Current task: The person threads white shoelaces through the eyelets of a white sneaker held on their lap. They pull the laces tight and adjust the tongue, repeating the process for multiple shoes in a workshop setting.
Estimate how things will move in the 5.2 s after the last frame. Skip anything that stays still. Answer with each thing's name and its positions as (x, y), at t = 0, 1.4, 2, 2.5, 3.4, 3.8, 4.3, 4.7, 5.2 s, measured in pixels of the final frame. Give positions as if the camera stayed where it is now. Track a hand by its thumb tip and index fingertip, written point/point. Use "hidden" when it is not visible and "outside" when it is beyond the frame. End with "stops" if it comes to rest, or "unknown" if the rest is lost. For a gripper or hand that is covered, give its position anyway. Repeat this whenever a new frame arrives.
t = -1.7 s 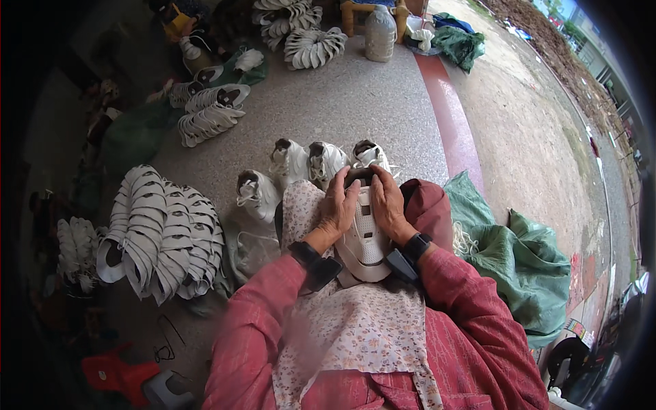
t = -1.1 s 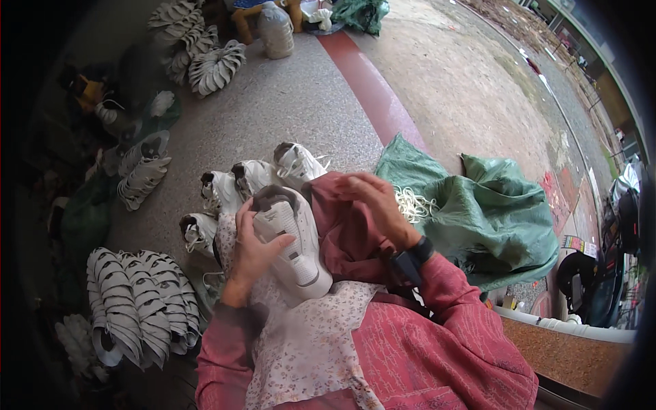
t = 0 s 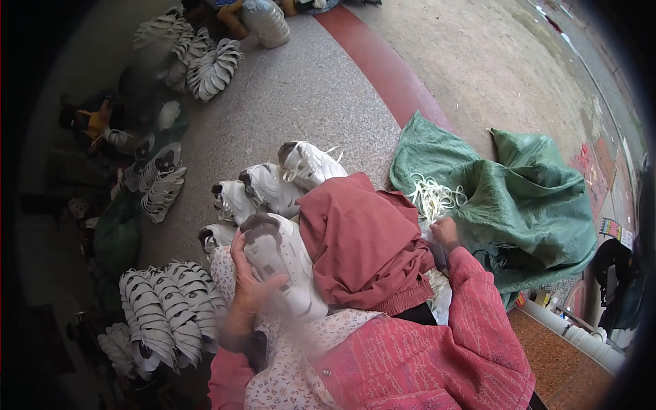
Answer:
flat white shoelace: (435, 213) (255, 311) (284, 251) (304, 280) (298, 293) stops
left hand: (285, 280)/(246, 232) (229, 339)/(250, 341) (158, 331)/(157, 332) (185, 319)/(189, 317) (288, 290)/(283, 285) (289, 289)/(284, 284) (288, 291)/(284, 284) (287, 294)/(286, 286) (287, 294)/(288, 290)
right hand: (431, 225)/(433, 226) (284, 276)/(290, 279) (494, 127)/(487, 117) (499, 144)/(496, 127) (308, 286)/(306, 283) (309, 286)/(304, 284) (304, 285)/(299, 284) (311, 286)/(307, 285) (309, 289)/(305, 286)

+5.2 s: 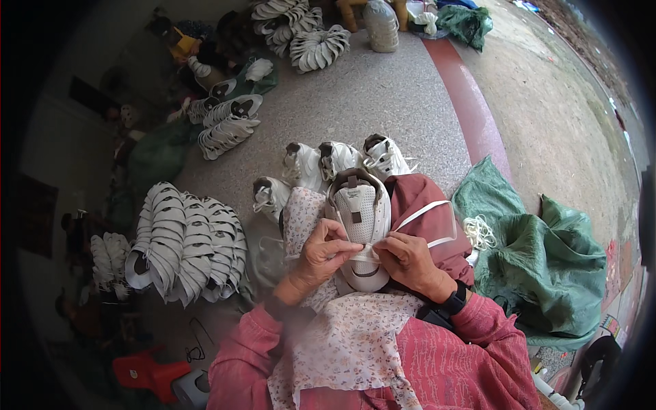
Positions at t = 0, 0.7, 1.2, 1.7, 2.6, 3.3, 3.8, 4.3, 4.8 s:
flat white shoelace: (367, 255) (366, 255) (367, 255) (367, 254) (366, 255) (362, 252) (362, 255) (325, 253) (340, 255)
left hand: (352, 253)/(361, 247) (354, 252)/(360, 242) (354, 254)/(361, 248) (353, 254)/(360, 249) (357, 255)/(355, 238) (355, 253)/(354, 240) (353, 245)/(349, 240) (177, 256)/(178, 256) (189, 256)/(193, 268)
right hand: (380, 253)/(379, 248) (380, 262)/(378, 252) (381, 258)/(379, 251) (379, 260)/(376, 251) (378, 250)/(375, 240) (375, 249)/(373, 237) (376, 245)/(373, 236) (393, 243)/(384, 233) (444, 267)/(440, 275)

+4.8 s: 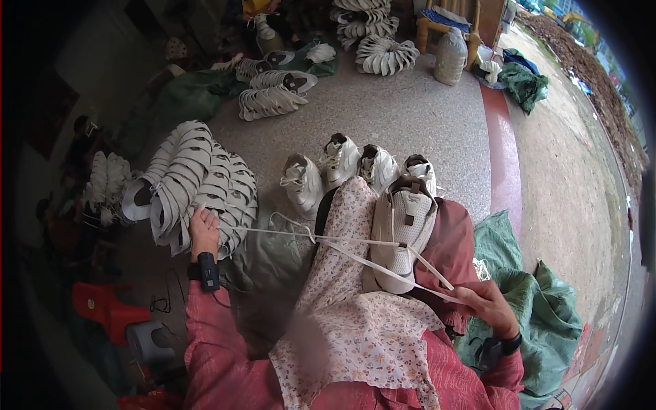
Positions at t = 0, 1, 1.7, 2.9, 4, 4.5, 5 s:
flat white shoelace: (369, 252) (392, 242) (406, 249) (406, 252) (407, 249) (406, 250) (402, 244)
left hand: (196, 206)/(196, 219) (212, 194)/(217, 186) (405, 237)/(407, 234) (408, 241)/(409, 241) (401, 233)/(401, 228) (408, 245)/(410, 241) (365, 170)/(366, 168)
right hand: (464, 287)/(456, 294) (535, 269)/(539, 261) (414, 256)/(416, 254) (413, 253)/(413, 253) (415, 248)/(420, 237) stops

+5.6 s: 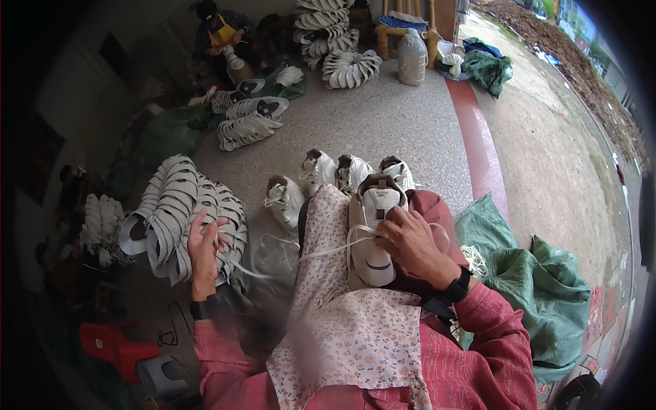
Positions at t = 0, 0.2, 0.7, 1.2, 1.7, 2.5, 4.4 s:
flat white shoelace: (364, 236) (369, 236) (396, 239) (395, 239) (395, 240) (368, 242) hidden
left hand: (215, 223)/(212, 209) (266, 222)/(270, 212) (363, 242)/(357, 241) (361, 240)/(354, 240) (367, 236)/(359, 238) (362, 241)/(360, 232) (383, 277)/(389, 260)
right hand: (384, 239)/(382, 229) (379, 241)/(380, 232) (501, 226)/(495, 216) (487, 232)/(481, 222) (484, 232)/(477, 224) (376, 234)/(373, 232) unknown

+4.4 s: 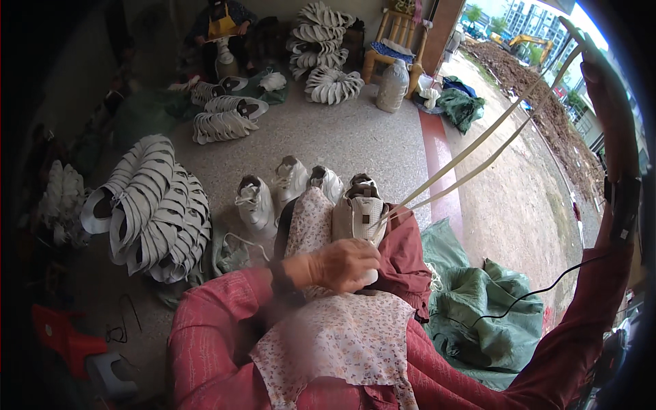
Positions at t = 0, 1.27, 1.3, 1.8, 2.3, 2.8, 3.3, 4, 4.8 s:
flat white shoelace: hidden (467, 188) (468, 189) (462, 163) (418, 151) (473, 202) (362, 242) (372, 247) (373, 250)
left hand: (365, 277)/(372, 261) (370, 206)/(372, 195) (372, 207)/(375, 194) (365, 215)/(374, 211) (373, 234)/(377, 217) (370, 210)/(372, 213) (212, 201)/(216, 207) (369, 237)/(370, 232) (371, 243)/(374, 238)

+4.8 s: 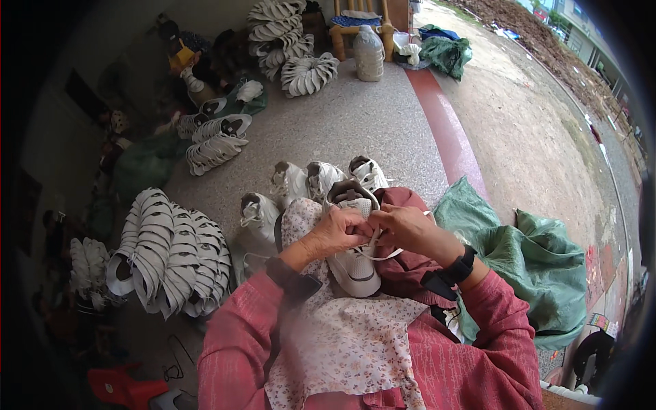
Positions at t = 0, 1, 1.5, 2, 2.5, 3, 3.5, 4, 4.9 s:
flat white shoelace: (371, 248) (323, 237) (345, 240) (346, 239) (352, 236) stops
left hand: (366, 241)/(368, 235) (202, 214)/(198, 210) (323, 244)/(314, 244) (321, 240)/(312, 237) (349, 242)/(347, 222) (349, 242)/(342, 233) (337, 230)/(342, 216) (345, 254)/(348, 231) (352, 248)/(344, 241)
right hand: (380, 242)/(376, 226) (368, 225)/(366, 221) (376, 254)/(375, 240) (374, 237)/(375, 229) (376, 235)/(378, 235) (367, 217)/(370, 204) (376, 226)/(374, 212) (370, 251)/(369, 246) (368, 232)/(373, 225)

